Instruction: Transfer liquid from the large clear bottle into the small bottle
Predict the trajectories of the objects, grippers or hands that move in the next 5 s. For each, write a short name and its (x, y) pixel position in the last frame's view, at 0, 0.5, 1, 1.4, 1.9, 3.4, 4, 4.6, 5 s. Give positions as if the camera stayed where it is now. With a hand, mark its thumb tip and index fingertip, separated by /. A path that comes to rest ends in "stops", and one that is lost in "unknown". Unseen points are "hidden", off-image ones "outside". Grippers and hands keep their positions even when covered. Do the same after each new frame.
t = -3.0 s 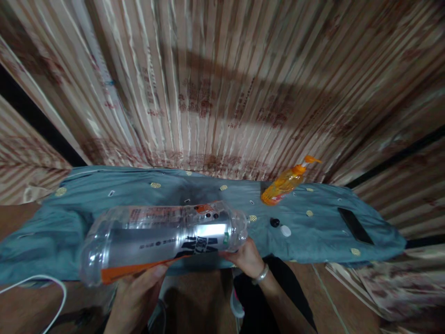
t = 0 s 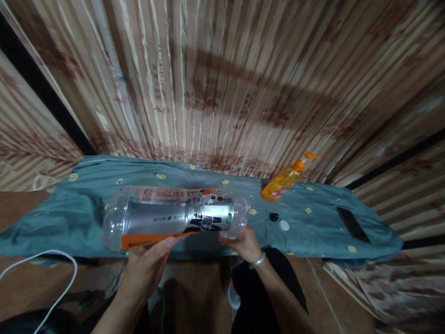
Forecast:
left hand: (176, 232)/(180, 220) (177, 233)/(181, 220) (179, 231)/(183, 228) (179, 234)/(186, 232) (179, 234)/(185, 228) (180, 232)/(184, 230) (183, 230)/(187, 229) (181, 231)/(185, 221) (182, 231)/(185, 229)

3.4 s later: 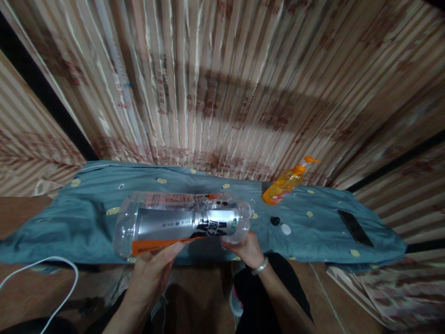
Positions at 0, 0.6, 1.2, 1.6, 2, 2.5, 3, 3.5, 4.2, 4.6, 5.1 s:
left hand: (182, 238)/(186, 236) (185, 236)/(189, 235) (183, 237)/(187, 227) (184, 237)/(187, 235) (183, 236)/(186, 224) (184, 238)/(186, 237) (184, 237)/(189, 234) (184, 236)/(187, 235) (184, 237)/(190, 232) stops

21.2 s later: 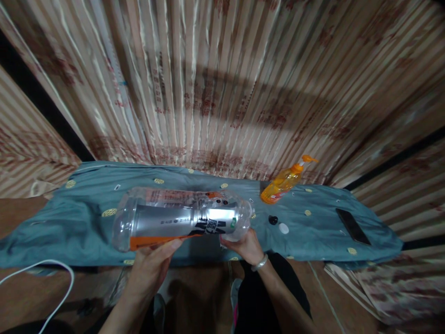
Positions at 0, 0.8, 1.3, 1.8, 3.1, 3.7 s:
left hand: (182, 235)/(182, 221) (184, 232)/(184, 221) (183, 234)/(183, 231) unknown

